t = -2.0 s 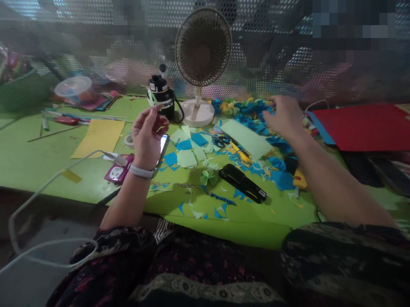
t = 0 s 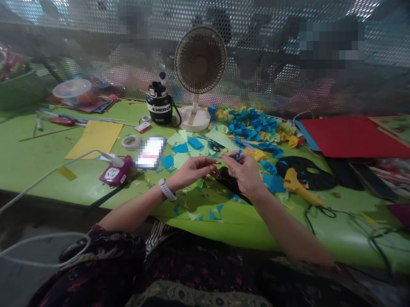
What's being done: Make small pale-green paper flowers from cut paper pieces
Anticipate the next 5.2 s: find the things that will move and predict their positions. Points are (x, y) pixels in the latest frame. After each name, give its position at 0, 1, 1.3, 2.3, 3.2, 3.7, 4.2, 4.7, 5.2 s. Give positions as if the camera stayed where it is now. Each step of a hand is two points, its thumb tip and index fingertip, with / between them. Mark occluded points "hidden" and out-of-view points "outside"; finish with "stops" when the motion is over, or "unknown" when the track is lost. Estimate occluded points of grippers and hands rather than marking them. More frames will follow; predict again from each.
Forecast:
blue patterned pen: (238, 157) hidden hidden hidden (221, 171) (222, 171) (221, 170) (219, 165) (221, 169)
small pale-green paper piece: (220, 159) (217, 162) (217, 162) (217, 163) (217, 168) (212, 163) stops
left hand: (217, 168)/(218, 165) (213, 163)/(213, 161) (214, 165)/(211, 165) (216, 166)/(212, 166) (216, 170)/(213, 170) (212, 160)/(205, 164) stops
right hand: (221, 155)/(229, 160) (220, 162)/(221, 175) (219, 164)/(220, 176) (221, 161)/(227, 174) (216, 167)/(222, 181) (215, 169)/(211, 165) (212, 171)/(208, 165) (219, 166)/(210, 164) (216, 169)/(211, 164)

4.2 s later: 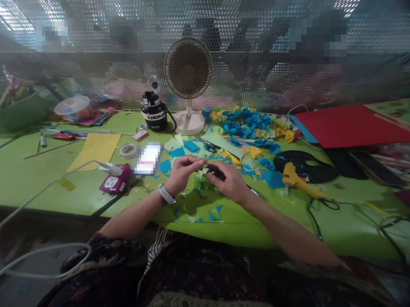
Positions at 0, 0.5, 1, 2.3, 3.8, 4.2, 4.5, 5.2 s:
small pale-green paper piece: (206, 164) (207, 162) (207, 163) (207, 162) (206, 161) (205, 162) (206, 162) (197, 154)
left hand: (206, 163)/(199, 167) (205, 162)/(203, 163) (205, 161)/(202, 165) (205, 161)/(200, 162) (205, 160)/(201, 162) (204, 160)/(199, 162) (204, 160)/(201, 163) (197, 151)/(195, 157)

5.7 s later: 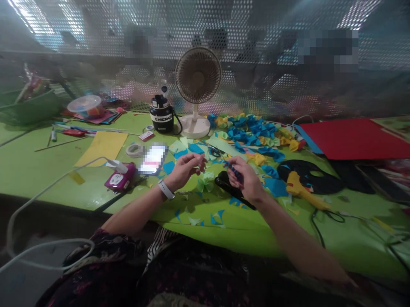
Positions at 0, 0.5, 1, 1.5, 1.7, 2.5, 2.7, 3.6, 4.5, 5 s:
blue patterned pen: (234, 172) (226, 174) (234, 166) hidden hidden hidden hidden (223, 174) stops
small pale-green paper piece: (205, 160) (212, 176) (219, 169) (217, 163) (214, 166) (215, 168) (215, 168) (212, 167) stops
left hand: (203, 156)/(201, 162) (210, 166)/(207, 173) (217, 173)/(217, 176) (211, 164)/(211, 165) (211, 163)/(210, 163) (212, 168)/(209, 170) (212, 168)/(209, 170) (211, 166)/(207, 168) stops
right hand: (228, 163)/(227, 165) (214, 177)/(218, 179) (221, 165)/(225, 169) (224, 162)/(222, 171) (217, 167)/(222, 180) (217, 170)/(220, 183) (217, 172)/(220, 184) (215, 173)/(212, 174) (215, 173)/(209, 170) (216, 173)/(211, 170)

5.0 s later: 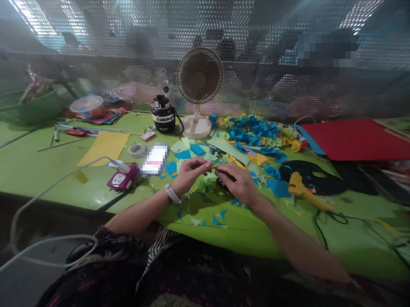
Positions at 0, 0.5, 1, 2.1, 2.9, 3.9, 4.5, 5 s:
small pale-green paper piece: (213, 167) (214, 165) (213, 164) (214, 166) (208, 159) stops
left hand: (213, 165)/(209, 167) (212, 164)/(207, 169) (212, 162)/(206, 169) (213, 166)/(210, 169) (208, 157)/(205, 162) stops
right hand: (218, 174)/(213, 170) (218, 173)/(214, 170) (216, 175)/(214, 169) (217, 174)/(214, 169) (218, 173)/(216, 176) stops

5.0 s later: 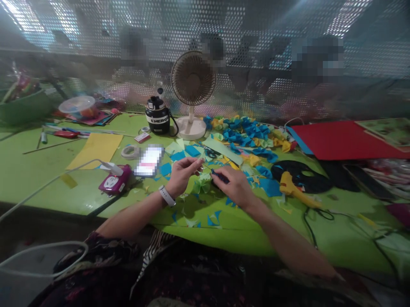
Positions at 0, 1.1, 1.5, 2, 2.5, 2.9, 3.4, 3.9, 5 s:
blue patterned pen: (220, 177) (233, 163) (234, 162) (221, 175) (224, 178) hidden hidden hidden hidden
small pale-green paper piece: (203, 160) (198, 155) (203, 160) (212, 169) (201, 161) hidden hidden hidden hidden
pale-green paper flower: (202, 182) (202, 182) (202, 182) (202, 182) (202, 182) (202, 182) (201, 179) (206, 175) (209, 171)
left hand: (203, 160)/(200, 164) (197, 154)/(195, 156) (205, 163)/(202, 162) (209, 173)/(211, 172) (200, 163)/(201, 160) (193, 186)/(191, 185) (195, 179)/(193, 180) (203, 170)/(204, 170) (209, 171)/(204, 167)
right hand: (212, 175)/(213, 177) (227, 162)/(227, 163) (229, 160)/(228, 161) (214, 173)/(211, 170) (217, 176)/(210, 175) unknown

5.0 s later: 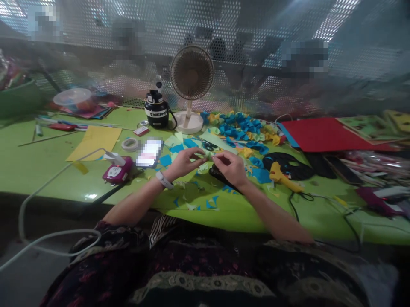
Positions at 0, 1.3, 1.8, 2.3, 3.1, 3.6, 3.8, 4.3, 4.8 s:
yellow hot glue gun: (283, 178) hidden (291, 166) (235, 171) (229, 168) (229, 168) (229, 168) (228, 170) (231, 167)

